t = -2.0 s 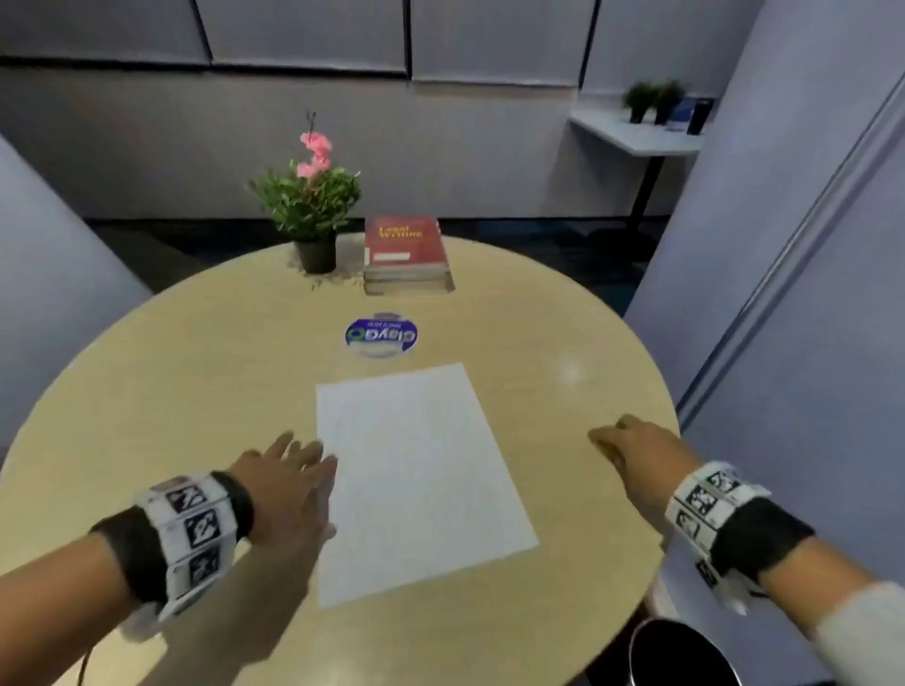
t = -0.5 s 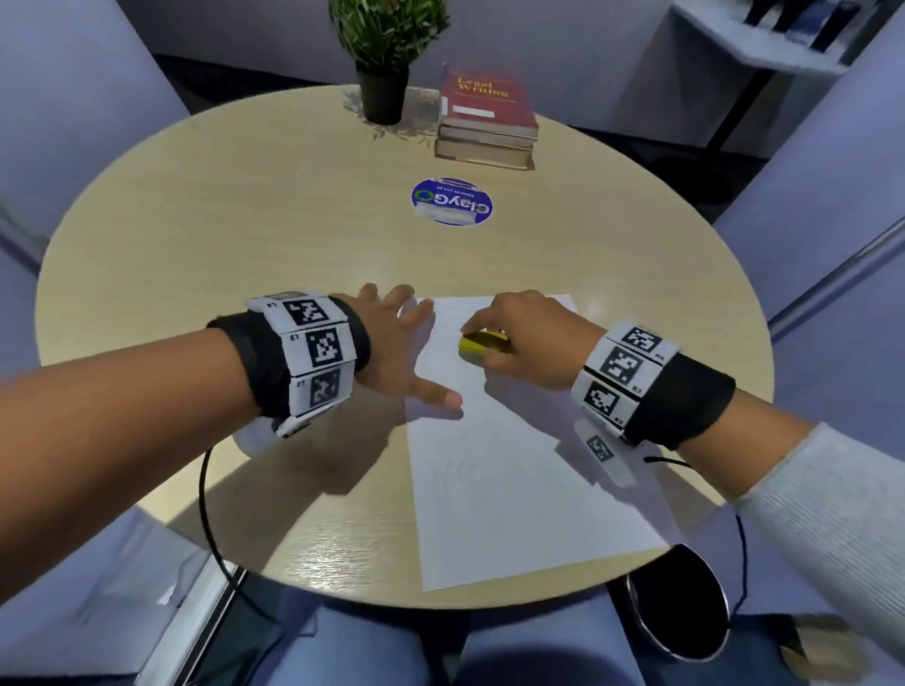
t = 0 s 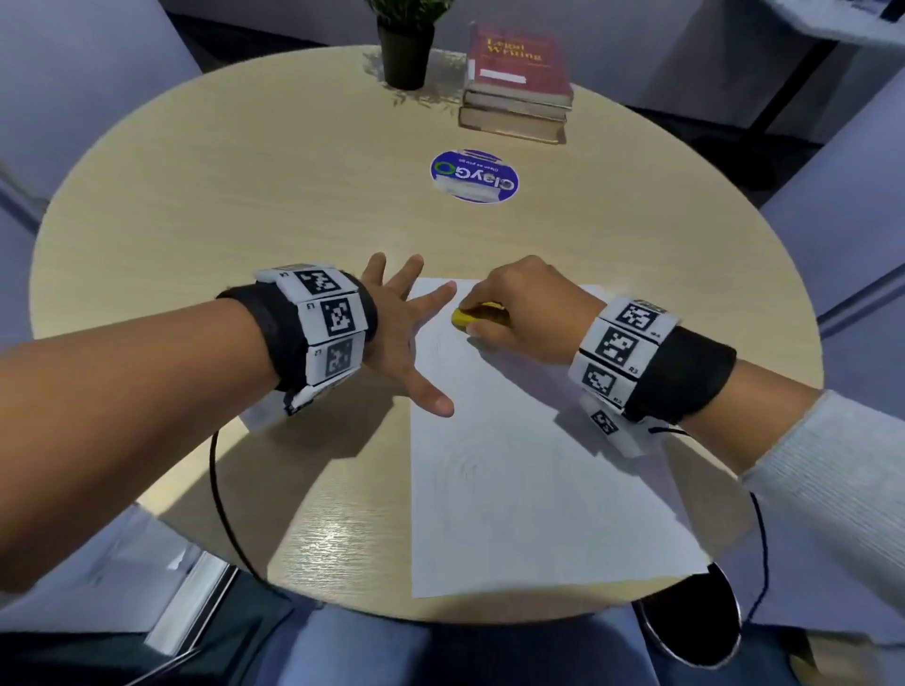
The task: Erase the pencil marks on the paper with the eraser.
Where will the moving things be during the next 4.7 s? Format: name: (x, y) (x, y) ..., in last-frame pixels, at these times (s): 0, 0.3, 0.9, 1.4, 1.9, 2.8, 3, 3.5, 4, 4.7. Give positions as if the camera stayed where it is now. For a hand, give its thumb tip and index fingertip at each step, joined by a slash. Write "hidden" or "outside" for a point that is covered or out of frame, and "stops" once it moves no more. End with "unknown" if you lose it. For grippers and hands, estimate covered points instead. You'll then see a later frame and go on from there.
white sheet of paper: (534, 429) (536, 429) (536, 429) (532, 428) (526, 429) (502, 437) stops
yellow eraser: (474, 318) (463, 321) (472, 309) (463, 305) (471, 303) (470, 291) (465, 311) (465, 302) (467, 313) (465, 330)
left hand: (459, 410)/(454, 281) (460, 413)/(455, 282) (455, 413)/(454, 280) (452, 412)/(459, 280) (460, 390)/(434, 273) (442, 395)/(443, 269) stops
right hand: (462, 323)/(458, 311) (450, 319)/(448, 318) (456, 309)/(453, 308) (452, 311)/(445, 308) (462, 311)/(472, 290) (458, 301)/(460, 286) (456, 317)/(460, 303) (454, 309)/(451, 296) (456, 320)/(459, 308) (452, 335)/(460, 327)

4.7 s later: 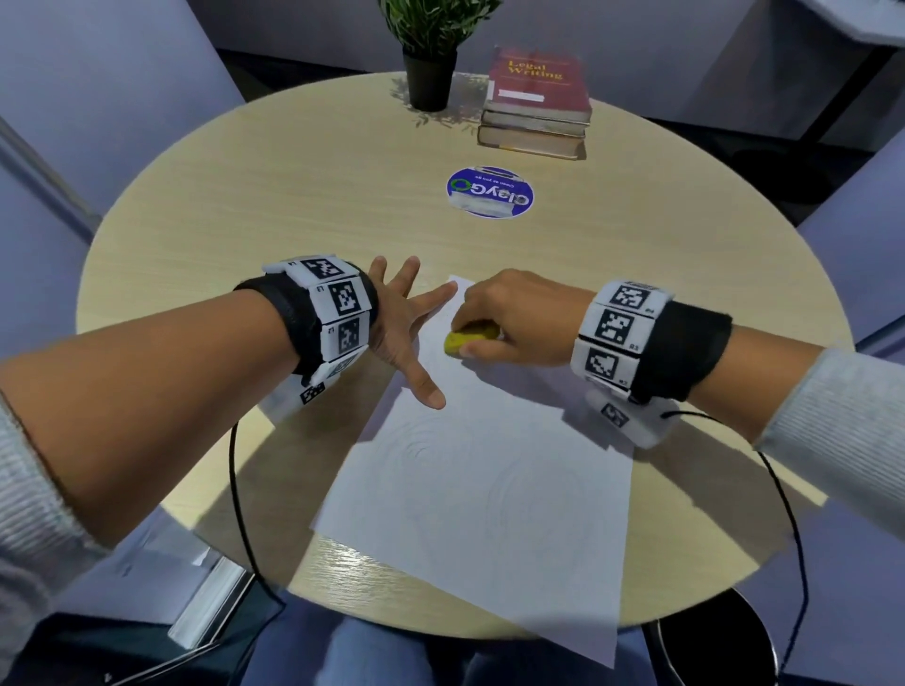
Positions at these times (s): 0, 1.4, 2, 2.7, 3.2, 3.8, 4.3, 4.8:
yellow eraser: (468, 341) (476, 344) (479, 355) (504, 322) (517, 313) (504, 336) (498, 364) (519, 335)
left hand: (440, 405)/(450, 281) (443, 406)/(451, 282) (441, 404)/(452, 281) (442, 404)/(455, 280) (450, 401)/(458, 282) (486, 407)/(484, 281) (486, 407)/(484, 280) (493, 413)/(489, 283)
right hand: (453, 345)/(465, 338) (461, 347)/(470, 341) (464, 356)/(474, 353) (488, 323)/(495, 320) (505, 316)/(506, 309) (488, 336)/(499, 334) (483, 371)/(493, 366) (501, 336)/(511, 333)

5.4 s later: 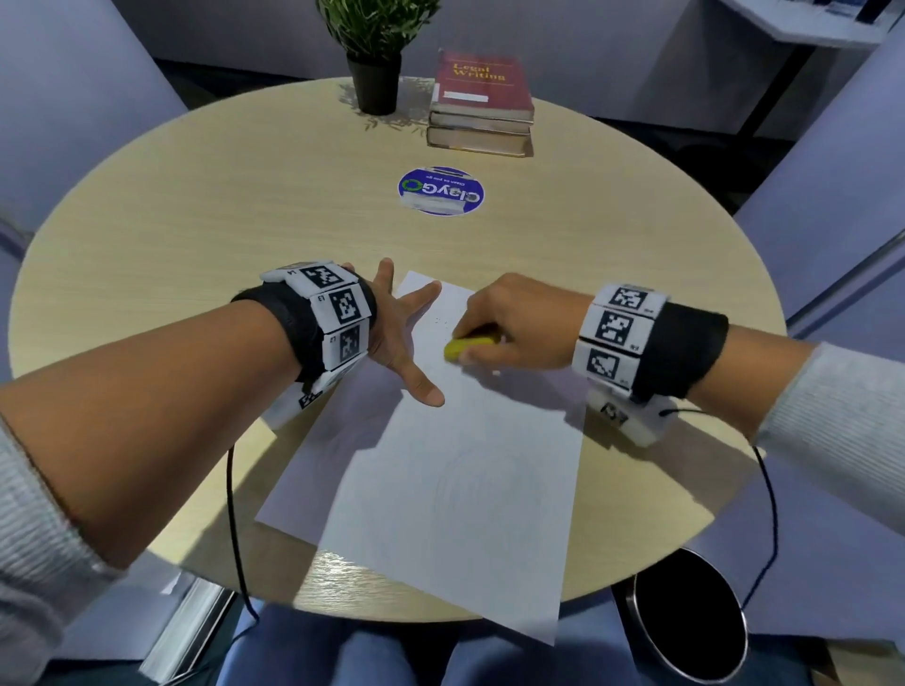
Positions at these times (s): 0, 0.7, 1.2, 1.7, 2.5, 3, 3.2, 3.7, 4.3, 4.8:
white sheet of paper: (448, 441) (448, 441) (448, 441) (448, 441) (448, 441) (448, 441) (448, 441) (425, 427) stops
yellow eraser: (468, 347) (485, 320) (475, 351) (477, 364) (493, 341) (499, 323) (489, 354) (504, 314) (469, 360) (490, 341)
left hand: (447, 403)/(440, 276) (440, 398)/(437, 277) (439, 399)/(438, 278) (440, 399)/(438, 279) (441, 399)/(439, 277) (443, 401)/(439, 280) (441, 400)/(437, 278) (474, 403)/(455, 272) (454, 423)/(456, 303) (460, 427)/(451, 316)
right hand: (451, 352)/(461, 350) (464, 322)/(473, 321) (457, 355)/(464, 354) (462, 368)/(464, 366) (474, 346)/(479, 348) (479, 332)/(483, 334) (474, 360)/(472, 359) (495, 318)/(507, 301) (466, 359)/(484, 348) (482, 342)/(498, 330)

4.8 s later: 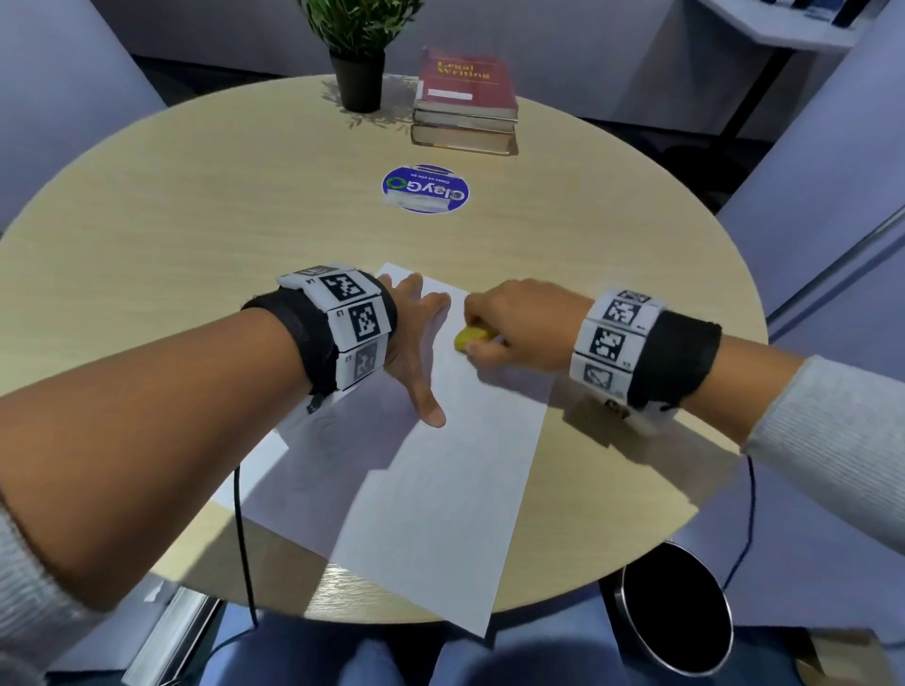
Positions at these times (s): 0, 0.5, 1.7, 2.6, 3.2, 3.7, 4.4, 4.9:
white sheet of paper: (403, 427) (403, 427) (376, 415) stops
yellow eraser: (474, 338) (491, 320) (498, 309) (468, 315) (469, 333) (485, 316) (468, 362) (493, 322)
left hand: (443, 425)/(435, 313) (444, 423)/(437, 308) (431, 399)/(443, 277) (433, 414)/(456, 293) stops
right hand: (465, 339)/(481, 327) (478, 327)/(496, 318) (493, 316)/(498, 300) (458, 316)/(473, 308) (461, 335)/(479, 325) (471, 318)/(491, 312) (461, 365)/(478, 356) (486, 321)/(500, 315)

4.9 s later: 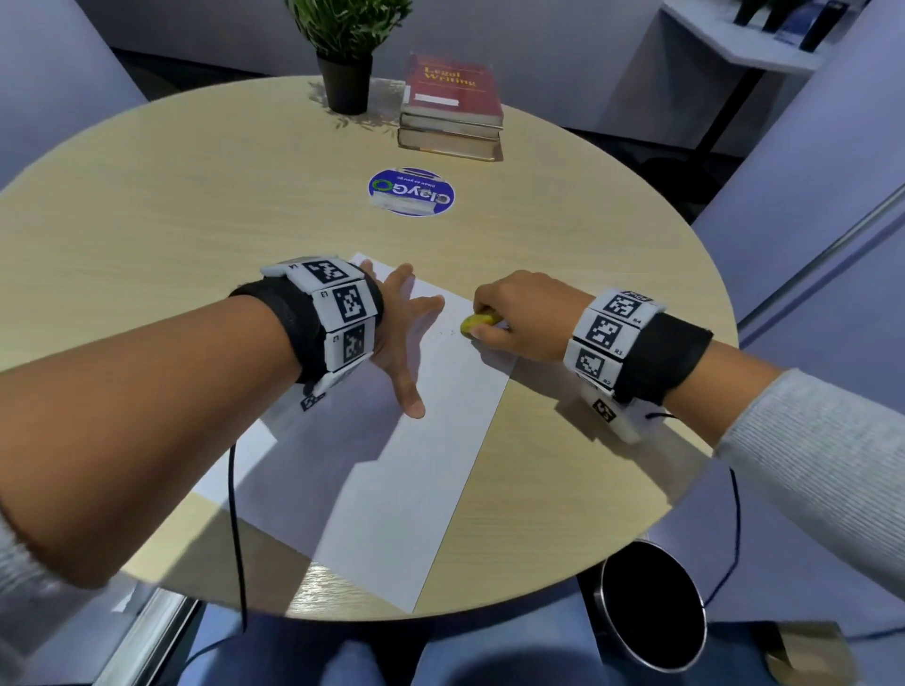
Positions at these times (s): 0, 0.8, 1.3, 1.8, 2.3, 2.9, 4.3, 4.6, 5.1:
yellow eraser: (478, 324) (475, 332) (464, 364) (467, 367) (488, 342) (479, 374) (504, 354) (502, 363) (512, 347)
left hand: (423, 410)/(441, 293) (457, 440)/(467, 309) (438, 430)/(463, 303) (440, 425)/(463, 302) (440, 425)/(460, 308) (440, 425)/(457, 306) (438, 421)/(459, 304) (439, 423)/(452, 307) (440, 419)/(460, 303)
right hand: (471, 323)/(485, 317) (464, 336)/(474, 333) (456, 369)/(476, 363) (459, 371)/(479, 364) (475, 348)/(491, 343) (467, 378)/(480, 369) (492, 364)/(503, 356) (491, 372)/(499, 360) (496, 353)/(513, 348)

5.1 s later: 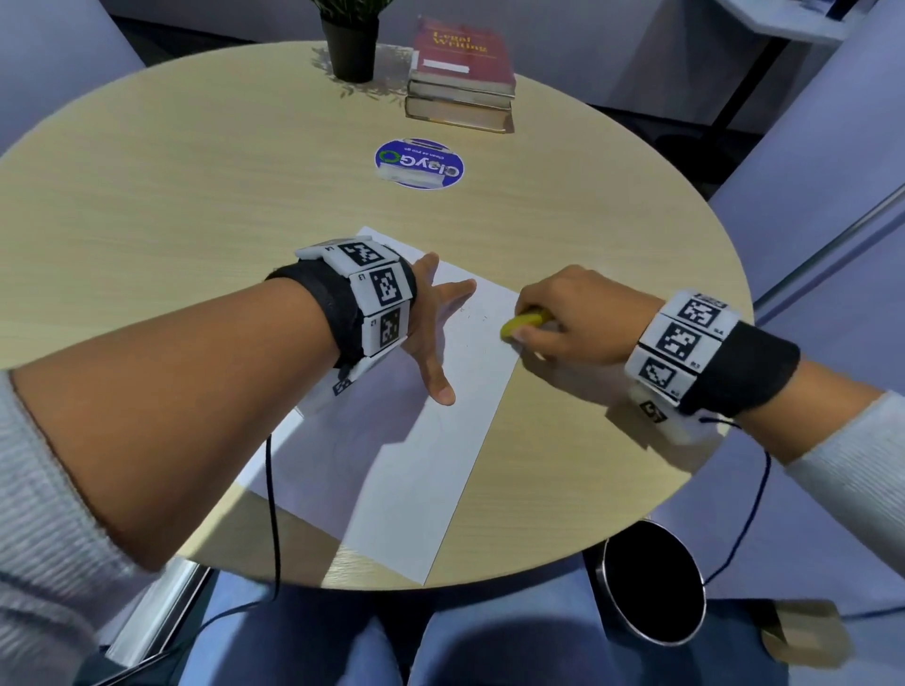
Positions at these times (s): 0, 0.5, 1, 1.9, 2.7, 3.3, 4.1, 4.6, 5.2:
white sheet of paper: (376, 386) (376, 386) (391, 372) (384, 373) (392, 369) (403, 345) stops
yellow eraser: (522, 324) (503, 368) (523, 311) (538, 293) (528, 287) (510, 301) (519, 291) (498, 317) (503, 299)
left hand: (448, 396)/(469, 279) (450, 398)/(468, 278) (494, 386)/(498, 271) (471, 397)/(480, 270) (481, 397)/(485, 287) (466, 389)/(460, 277) (474, 383)/(459, 271) (473, 382)/(459, 270) (474, 385)/(442, 278)
right hand: (506, 330)/(523, 325) (492, 380)/(493, 360) (510, 325)/(520, 301) (524, 298)/(533, 292) (513, 293)/(519, 281) (500, 300)/(512, 284) (499, 293)/(513, 279) (483, 323)/(498, 306) (483, 309)/(501, 298)

